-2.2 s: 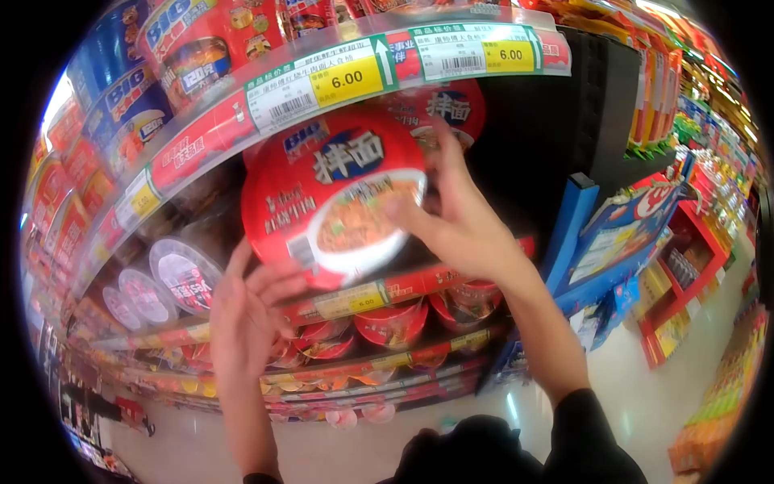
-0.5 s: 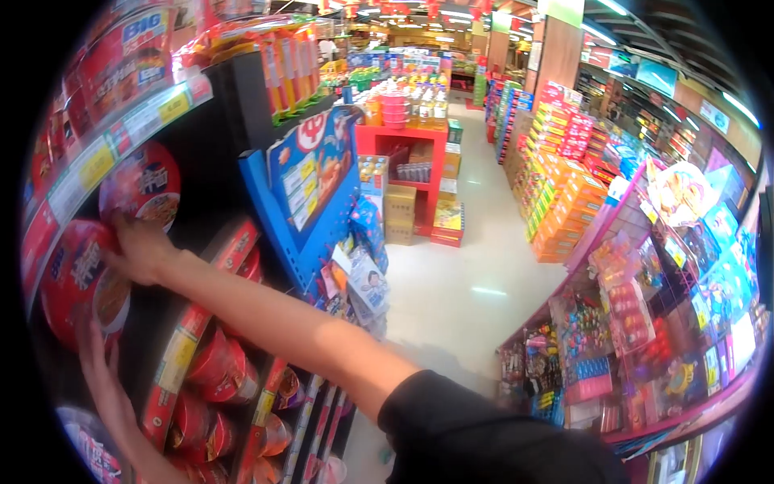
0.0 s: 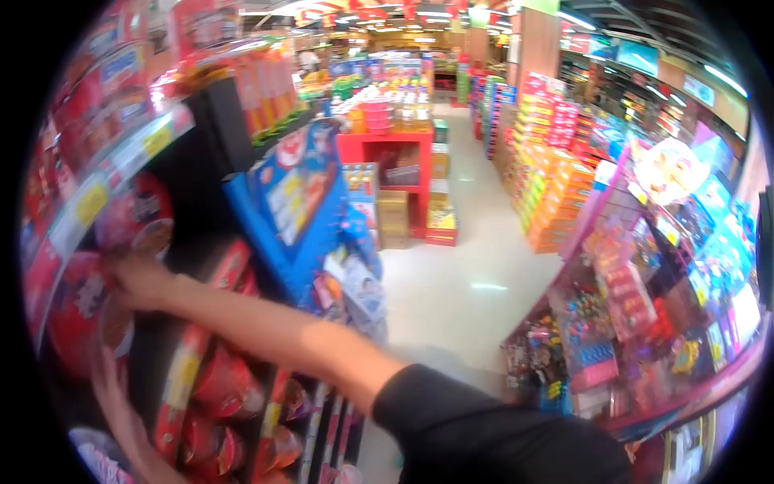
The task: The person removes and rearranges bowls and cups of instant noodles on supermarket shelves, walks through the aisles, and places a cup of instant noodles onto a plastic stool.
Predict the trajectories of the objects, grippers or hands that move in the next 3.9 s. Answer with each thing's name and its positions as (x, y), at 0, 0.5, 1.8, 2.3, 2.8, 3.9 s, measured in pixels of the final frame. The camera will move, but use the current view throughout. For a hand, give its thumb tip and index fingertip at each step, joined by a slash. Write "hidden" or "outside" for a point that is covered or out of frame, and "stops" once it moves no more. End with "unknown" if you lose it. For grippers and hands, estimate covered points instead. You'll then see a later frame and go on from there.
left hand: (100, 352)/(94, 332) (104, 360)/(89, 347) (98, 346)/(102, 341) (113, 366)/(83, 348) (342, 411)/(357, 403) (450, 275)/(450, 276)
right hand: (123, 290)/(113, 261) (99, 318)/(81, 298) (115, 334)/(102, 320) (132, 319)/(112, 287) (402, 395)/(399, 386) (481, 242)/(487, 235)

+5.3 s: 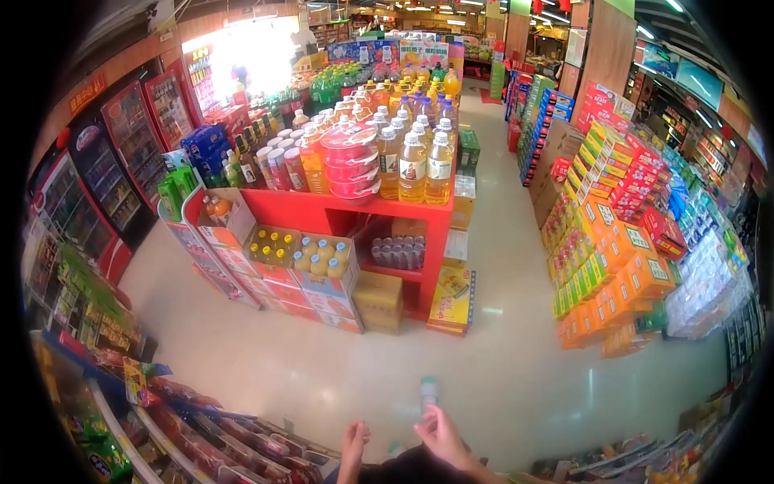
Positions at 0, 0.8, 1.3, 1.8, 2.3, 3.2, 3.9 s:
red instant noodle bowl: (350, 139) (350, 139) (350, 139) (349, 135) (366, 160) (362, 258) (403, 419)
left hand: (360, 423)/(363, 422) (377, 289)/(379, 291) (324, 148)/(316, 147) (325, 134)/(320, 133) (352, 163)/(334, 161) (349, 266)/(335, 281) (419, 444)/(396, 457)
right hand: (415, 428)/(428, 406) (452, 239)/(458, 229) (378, 145)/(387, 138) (368, 130)/(372, 129) (389, 156)/(395, 144) (381, 236)/(384, 240) (407, 394)/(412, 390)

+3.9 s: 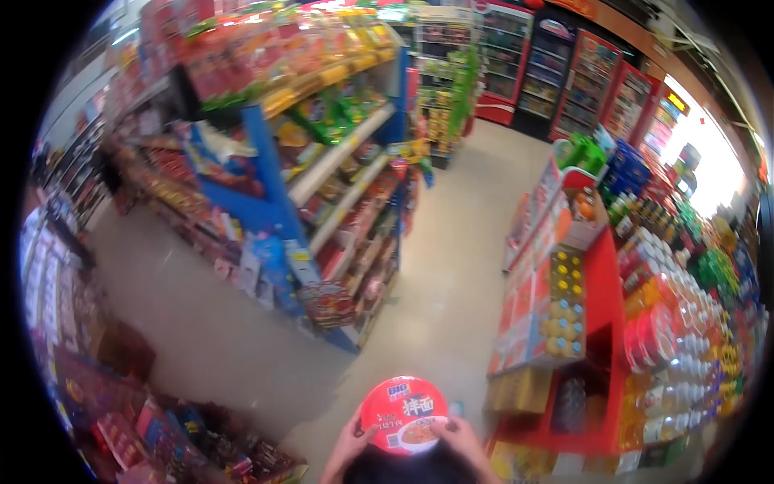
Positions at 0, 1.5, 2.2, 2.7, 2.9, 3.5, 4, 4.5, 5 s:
red instant noodle bowl: (405, 415) (250, 313) (158, 230) (163, 127) (169, 115) (188, 102) (205, 96) stops
left hand: (377, 426)/(366, 403) (221, 311)/(224, 306) (138, 223)/(151, 221) (151, 136)/(156, 117) (156, 122)/(165, 100) (180, 117)/(184, 86) (196, 108)/(198, 81) stops
right hand: (434, 423)/(436, 427) (274, 317)/(279, 316) (168, 245)/(173, 238) (163, 132)/(171, 119) (170, 124)/(176, 108) (179, 108)/(185, 91) (201, 112)/(198, 87) (207, 113)/(213, 80) (195, 111)/(200, 91)

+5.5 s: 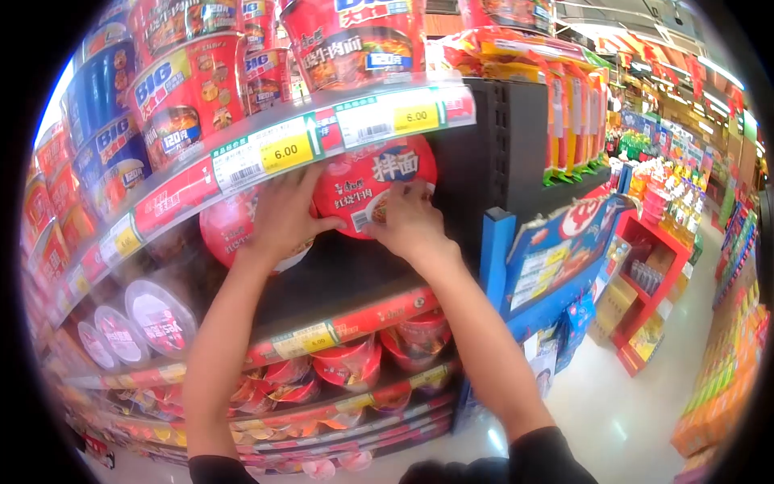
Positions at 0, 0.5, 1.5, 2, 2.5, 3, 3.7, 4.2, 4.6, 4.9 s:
left hand: (340, 227)/(327, 158) (319, 378)/(294, 334) outside outside (595, 434)/(587, 421) (620, 407)/(613, 401) (639, 316)/(631, 312) (647, 272)/(644, 274) (655, 196)/(653, 198) (655, 186)/(649, 186)
right hand: (375, 231)/(402, 191) (326, 383)/(340, 329) outside outside (624, 416)/(619, 422) (646, 378)/(640, 384) (652, 315)/(650, 319) (681, 253)/(677, 257) (676, 203)/(674, 206) (671, 194)/(670, 196)

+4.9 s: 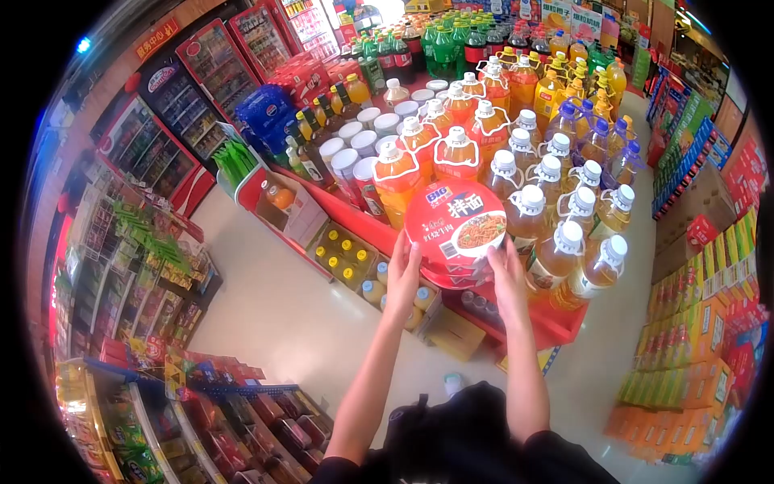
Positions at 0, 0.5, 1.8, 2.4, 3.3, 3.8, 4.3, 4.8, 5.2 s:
red instant noodle bowl: (456, 223) (449, 227) outside outside outside outside hidden hidden hidden
left hand: (414, 241)/(407, 227) (407, 245)/(401, 227) outside outside outside outside unknown
right hand: (491, 247)/(498, 231) (487, 249)/(497, 221) outside outside outside outside outside unknown

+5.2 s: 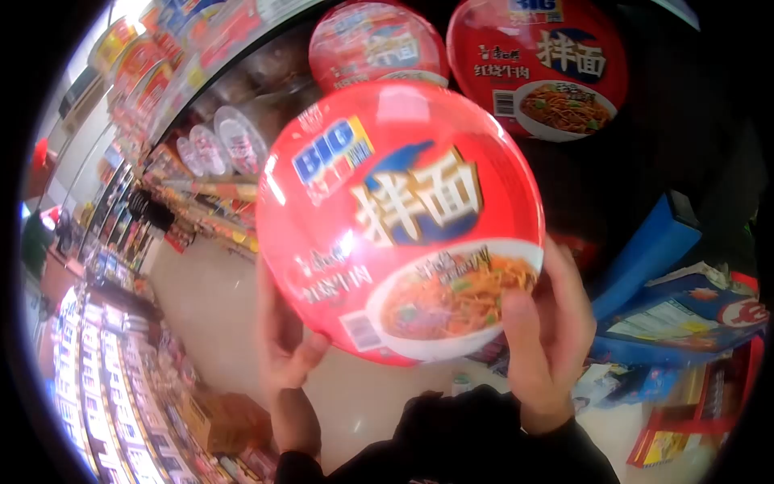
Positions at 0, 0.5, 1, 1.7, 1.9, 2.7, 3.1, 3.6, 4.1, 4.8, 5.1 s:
red instant noodle bowl: (400, 221) (371, 98) (359, 80) (361, 75) (361, 75) hidden hidden hidden hidden hidden hidden
left hand: (325, 337)/(268, 238) (303, 161)/(289, 100) (319, 133)/(266, 75) (305, 184)/(260, 128) (192, 305)/(184, 245) unknown
right hand: (506, 292)/(524, 227) (422, 115)/(442, 94) (412, 106)/(439, 89) (406, 326)/(420, 319) (435, 402)/(449, 396) outside outside outside (664, 474)/(666, 472) (678, 457)/(676, 456) (679, 460)/(667, 470)

